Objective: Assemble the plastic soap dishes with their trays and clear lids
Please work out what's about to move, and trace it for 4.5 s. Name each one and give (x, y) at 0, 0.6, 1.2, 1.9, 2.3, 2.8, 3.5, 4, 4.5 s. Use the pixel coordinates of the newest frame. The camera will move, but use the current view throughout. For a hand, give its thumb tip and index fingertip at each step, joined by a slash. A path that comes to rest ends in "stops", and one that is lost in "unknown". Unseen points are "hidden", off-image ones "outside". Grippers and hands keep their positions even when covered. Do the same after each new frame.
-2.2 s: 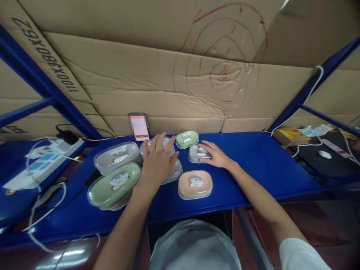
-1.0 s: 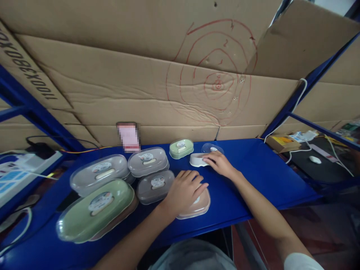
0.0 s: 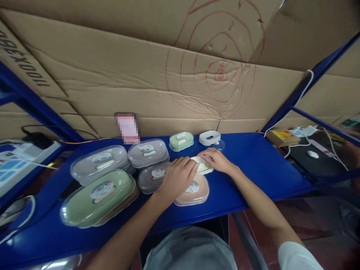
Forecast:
clear lid with sticker: (192, 187) (204, 148) (216, 161) stops
peach soap dish: (192, 191) (199, 185) (200, 164) (214, 134) stops
clear lid with sticker: (181, 139) (181, 139) (181, 139) (178, 139) (190, 133) hidden hidden hidden (191, 135)
green soap dish: (181, 141) (181, 141) (181, 141) (181, 141) (181, 141) (189, 141) (197, 145) (203, 148) (203, 148)
cream tray: hidden hidden hidden (176, 149) (176, 149) (185, 150) hidden hidden hidden
clear lid with sticker: (147, 150) (147, 150) (147, 150) (147, 150) (147, 150) (147, 150) (161, 140) (191, 135) hidden
light gray soap dish: (148, 153) (148, 153) (148, 153) (148, 153) (148, 153) (148, 153) (163, 144) (179, 150) (176, 142)
left hand: (197, 164)/(194, 169) (207, 203)/(201, 188) (197, 169)/(203, 166) (208, 195)/(209, 189) (208, 193)/(207, 188) (210, 195)/(210, 189) (211, 197)/(209, 190) (198, 170)/(197, 169) (207, 184)/(202, 182)
right hand: (201, 155)/(197, 156) (204, 158)/(200, 147) (201, 175)/(192, 165) (185, 146)/(177, 133) (188, 138)/(183, 138) (194, 143)/(191, 143) (168, 148)/(160, 137) (193, 136)/(189, 130) (183, 142)/(183, 144)

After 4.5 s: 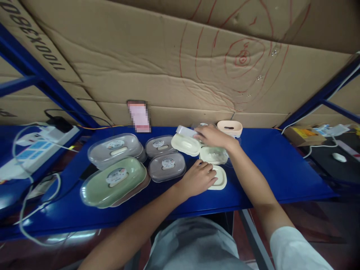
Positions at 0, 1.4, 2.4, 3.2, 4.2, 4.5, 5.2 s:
light gray soap dish: (187, 133) (179, 129) stops
clear lid with sticker: (160, 144) (168, 142) (167, 139) (154, 139) stops
gray soap dish: (160, 147) (168, 146) (168, 149) (170, 146) (189, 141) stops
clear lid with sticker: (168, 164) (168, 164) (168, 164) (168, 164) (166, 169) (179, 144) hidden
gray soap dish: (167, 167) (167, 167) (167, 167) (167, 167) (167, 167) (167, 167) (175, 147)
left hand: (217, 179)/(212, 177) (220, 192)/(222, 182) (220, 192)/(223, 182) stops
right hand: (194, 135)/(194, 136) (176, 149)/(174, 140) (175, 142)/(168, 138) (172, 156)/(169, 149) (177, 183)/(160, 167) (183, 154)/(171, 150) (185, 150)/(180, 152)

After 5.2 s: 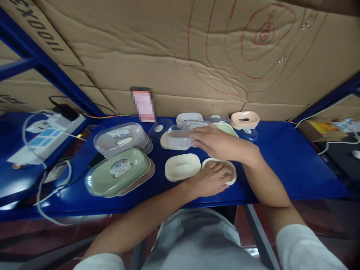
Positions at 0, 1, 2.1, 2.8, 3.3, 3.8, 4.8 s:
gray soap dish: (182, 138) (186, 117) stops
clear lid with sticker: (120, 169) (153, 178) (213, 118) (213, 118) (213, 118) (213, 118) hidden
green soap dish: (119, 173) (151, 181) (203, 137) (232, 125) stops
cream tray: hidden hidden (196, 146) (211, 149) (211, 151) (211, 151) (218, 156)
clear lid with sticker: hidden (120, 173) (120, 173) (120, 173) (120, 173) (120, 173) (165, 185)
peach soap dish: hidden (121, 176) (121, 176) (121, 176) (121, 176) (121, 176) (165, 193)
left hand: (227, 186)/(232, 176) (155, 193)/(121, 176) (200, 151)/(191, 126) (199, 152)/(204, 149) (204, 155)/(206, 153) (204, 154)/(206, 151) (159, 204)/(158, 190)
right hand: (193, 142)/(187, 143) (166, 195)/(149, 170) (212, 150)/(204, 139) (207, 150)/(201, 142) (205, 151)/(200, 145) (206, 151)/(202, 144) (176, 208)/(165, 185)

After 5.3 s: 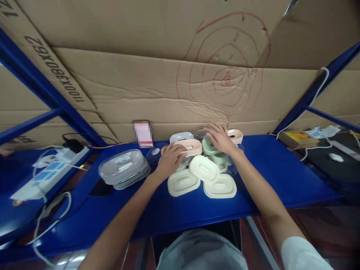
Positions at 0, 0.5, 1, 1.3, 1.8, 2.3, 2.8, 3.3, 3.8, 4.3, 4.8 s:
peach soap dish: (188, 147) (195, 145) (194, 135) (186, 137) stops
clear lid with sticker: (122, 161) (122, 161) (122, 161) (126, 160) (160, 156) (185, 140) (185, 147) (201, 130) (215, 127) stops
gray soap dish: (122, 166) (122, 166) (122, 166) (128, 164) (160, 160) (186, 144) (185, 150) (201, 133) (215, 130) stops
cream tray: hidden hidden hidden hidden (161, 172) (157, 180) (162, 178) (177, 147) (182, 137) (189, 146) (189, 146)
clear lid with sticker: hidden hidden hidden hidden (129, 168) (129, 168) (129, 168) (129, 168) (132, 167) (163, 147) (206, 127)
gray soap dish: (130, 178) (130, 178) (130, 178) (130, 178) (130, 178) (130, 178) (130, 178) (130, 178) (134, 170) (164, 151) (182, 136)
left hand: (185, 152)/(187, 150) (187, 141)/(186, 146) (186, 139)/(187, 135) (138, 162)/(124, 145) (165, 163)/(158, 144) (183, 153)/(173, 138) (167, 182)/(164, 168) (174, 159)/(175, 154) (138, 179)/(128, 159) (164, 165)/(153, 138) (183, 143)/(177, 139)
right hand: (206, 135)/(202, 130) (192, 160)/(189, 146) (196, 158)/(189, 151) (192, 160)/(188, 152) (167, 170)/(157, 153) (189, 144)/(182, 136) (186, 153)/(181, 145) (204, 135)/(194, 126) (187, 149)/(181, 143) (172, 161)/(164, 142) (197, 132)/(195, 121)

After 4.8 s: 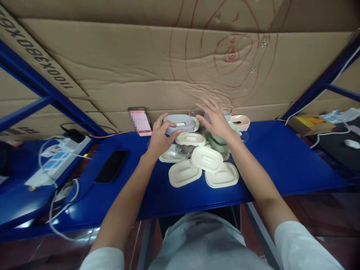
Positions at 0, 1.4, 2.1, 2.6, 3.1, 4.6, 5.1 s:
cream tray: (222, 175) (222, 175) (241, 173) (237, 173) stops
cream tray: (185, 173) (181, 174) (172, 173) stops
cream tray: (206, 158) (224, 162) (228, 171) (208, 174) stops
cream tray: (191, 139) (191, 139) (191, 139) (191, 139) (191, 139) (181, 123) (182, 120)
cream tray: (193, 124) (193, 124) (193, 124) (193, 124) (193, 124) (179, 123) (182, 120)
gray soap dish: (179, 124) (185, 123) (185, 123) (185, 123) (185, 123) (186, 117) (185, 114)
left hand: (181, 131)/(175, 127) (172, 190)/(178, 176) (171, 187)/(172, 179) (169, 153)/(171, 153) (161, 161)/(160, 168) (177, 138)/(173, 129) (178, 129)/(171, 121)
right hand: (196, 119)/(193, 107) (232, 178)/(223, 172) (229, 184)/(224, 179) (189, 207)/(186, 206) (184, 230)/(199, 217) (191, 128)/(193, 121) (194, 124)/(193, 116)

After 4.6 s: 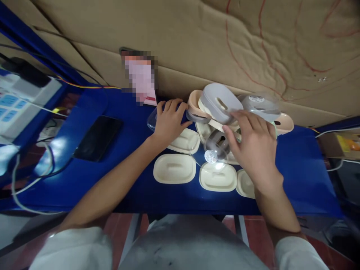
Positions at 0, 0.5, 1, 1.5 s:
gray soap dish: (197, 116) (200, 117) (200, 114) (203, 122)
peach soap dish: (197, 103) (202, 104) (206, 102) (218, 116)
cream tray: (226, 127) (226, 121) (226, 122) (221, 139)
cream tray: (207, 110) (211, 104) (215, 100) (247, 119)
gray soap dish: (221, 103) (221, 97) (224, 92) (232, 106)
left hand: (190, 122)/(189, 108) (198, 113)/(190, 95) (204, 118)/(192, 86) (183, 142)/(180, 119)
right hand: (226, 127)/(228, 113) (230, 119)/(230, 104) (230, 119)/(232, 101) (240, 163)/(233, 147)

